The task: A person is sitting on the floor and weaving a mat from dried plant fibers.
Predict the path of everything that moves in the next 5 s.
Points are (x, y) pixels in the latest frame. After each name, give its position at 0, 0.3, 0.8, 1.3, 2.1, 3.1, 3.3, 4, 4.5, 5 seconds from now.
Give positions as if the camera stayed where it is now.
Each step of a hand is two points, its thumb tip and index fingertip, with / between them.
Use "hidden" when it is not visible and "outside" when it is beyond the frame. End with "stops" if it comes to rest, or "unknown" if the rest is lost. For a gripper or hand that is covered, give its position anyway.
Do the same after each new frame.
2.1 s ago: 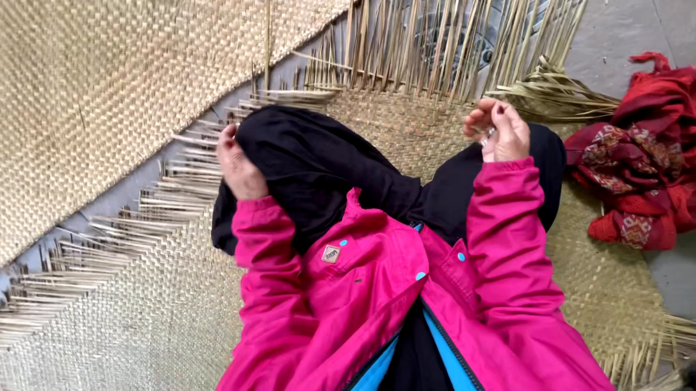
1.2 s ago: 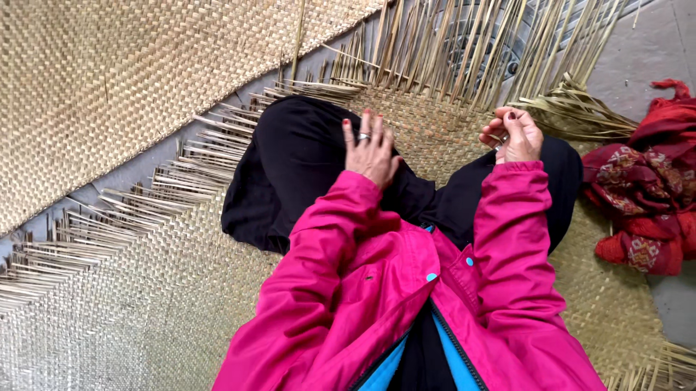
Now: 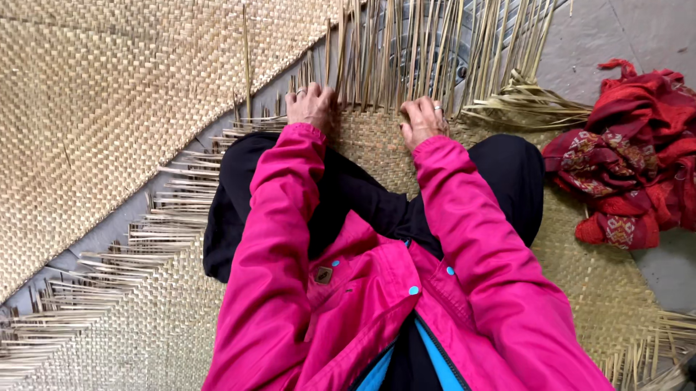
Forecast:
partly woven reed mat with loose strands: (378, 130) (378, 130) (378, 130) (378, 130) (378, 130) (378, 130) (378, 130) (378, 130) (378, 130) (392, 131)
left hand: (325, 102)/(323, 98) (322, 104)/(326, 99) (325, 101)/(326, 97) (349, 178)/(341, 179) (320, 106)/(321, 82) (350, 112)/(345, 101) (421, 185)/(423, 174) (343, 129)/(329, 91) (333, 126)/(325, 90) (331, 107)/(328, 103)
right hand: (401, 127)/(403, 113) (358, 178)/(372, 125) (360, 190)/(354, 165) (358, 170)/(374, 129) (354, 124)/(375, 105) (359, 145)/(376, 114) (364, 145)/(379, 116) (441, 130)/(438, 125) (467, 120)/(464, 115) (474, 127)/(473, 124)

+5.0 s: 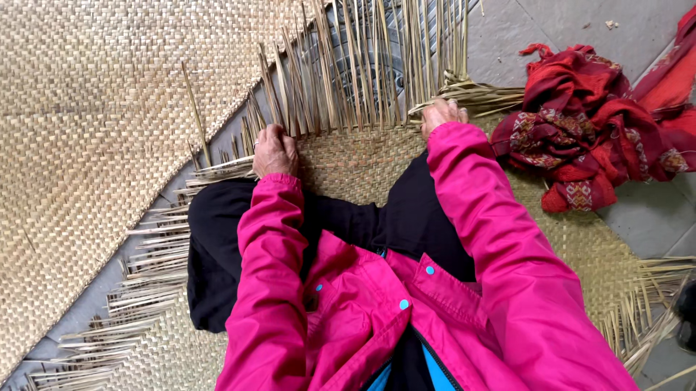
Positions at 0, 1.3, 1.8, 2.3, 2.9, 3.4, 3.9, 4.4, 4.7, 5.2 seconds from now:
right hand: (427, 128)/(426, 126) (411, 110)/(411, 110) (414, 113)/(413, 111) (417, 119)/(417, 117) (404, 120)/(406, 119) (408, 105)/(413, 107) (407, 113)/(406, 110) (402, 121)/(405, 119) (410, 104)/(410, 104) (399, 116)/(396, 121)

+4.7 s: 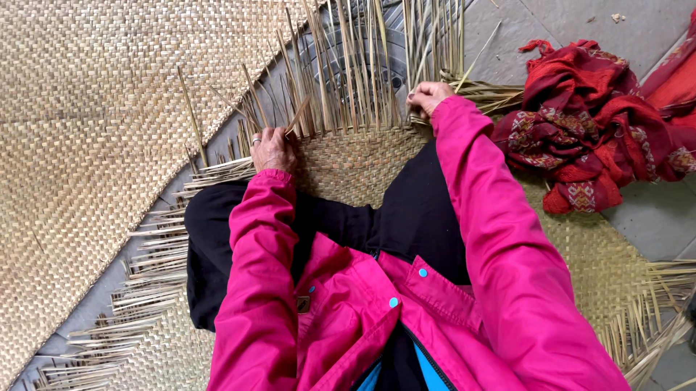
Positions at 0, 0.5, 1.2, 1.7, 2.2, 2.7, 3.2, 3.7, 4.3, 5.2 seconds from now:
left hand: (286, 145)/(286, 136) (286, 147)/(283, 138) (284, 147)/(282, 139) (284, 148)/(283, 140) (288, 143)/(285, 134) (286, 134)/(283, 130) (301, 133)/(290, 131) (299, 134)/(299, 126) (315, 132)/(310, 125) (333, 139)/(319, 134)
right hand: (409, 103)/(409, 103) (397, 116)/(394, 120) (392, 118)/(394, 118) (397, 116)/(401, 117) (393, 107)/(394, 106) (387, 114)/(382, 115) (380, 110)/(381, 106) (382, 115)/(389, 117) (378, 116)/(380, 122) (375, 119)/(378, 116)

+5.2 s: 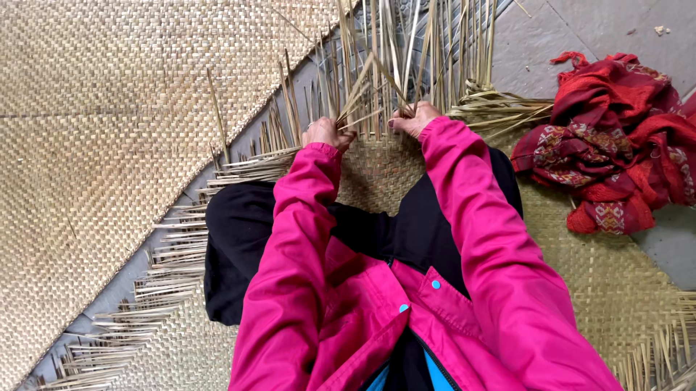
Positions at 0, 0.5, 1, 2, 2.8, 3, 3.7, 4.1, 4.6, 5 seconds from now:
left hand: (349, 142)/(336, 136) (350, 137)/(344, 124) (347, 114)/(346, 120) (356, 142)/(355, 130) (362, 135)/(357, 130) (364, 136)/(362, 118) (370, 133)/(369, 121) (369, 104)/(373, 105) (364, 127)/(370, 108) (313, 129)/(309, 122)
right hand: (392, 124)/(396, 121) (414, 107)/(411, 118) (387, 119)/(391, 116) (389, 127)/(395, 124) (396, 101)/(401, 105) (389, 128)/(392, 118) (392, 113)/(394, 107) (407, 96)/(407, 96) (418, 67)/(404, 75) (409, 143)/(399, 130)

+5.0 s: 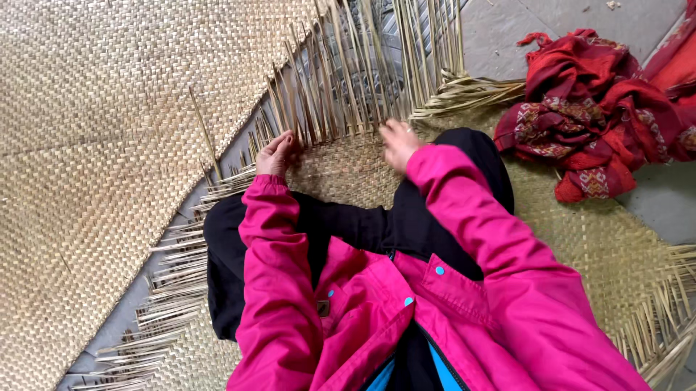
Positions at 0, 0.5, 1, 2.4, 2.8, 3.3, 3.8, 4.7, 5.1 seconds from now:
left hand: (294, 138)/(289, 132) (285, 133)/(281, 127) (273, 145)/(268, 136) (266, 157)/(261, 150) (302, 163)/(306, 154) (373, 181)/(349, 144) (374, 183)/(360, 150) (370, 171)/(364, 150) (368, 171)/(364, 142)
right hand: (388, 140)/(378, 128) (379, 162)/(374, 128) (378, 165)/(372, 132) (353, 194)/(351, 153) (382, 203)/(378, 170) (381, 163)/(372, 146) (384, 167)/(375, 154) (384, 159)/(375, 149) (392, 149)/(385, 138)

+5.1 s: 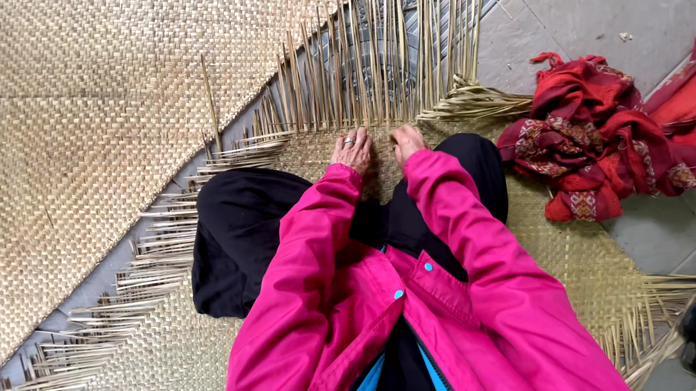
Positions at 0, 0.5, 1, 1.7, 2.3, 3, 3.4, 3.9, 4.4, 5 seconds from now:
left hand: (370, 169)/(370, 139) (371, 154)/(373, 145) (375, 157)/(376, 143) (372, 148)/(378, 136) (381, 151)/(384, 126) (379, 148)/(388, 135) (383, 146)/(385, 133) (379, 154)/(385, 138) (416, 180)/(425, 164) (299, 149)/(295, 145)
right hand: (395, 151)/(390, 139) (393, 146)/(391, 138) (394, 160)/(391, 138) (392, 146)/(385, 134) (402, 138)/(398, 122) (405, 140)/(399, 132) (407, 134)/(401, 124) (432, 119)/(420, 117) (444, 135)/(433, 135) (419, 136)/(413, 130)

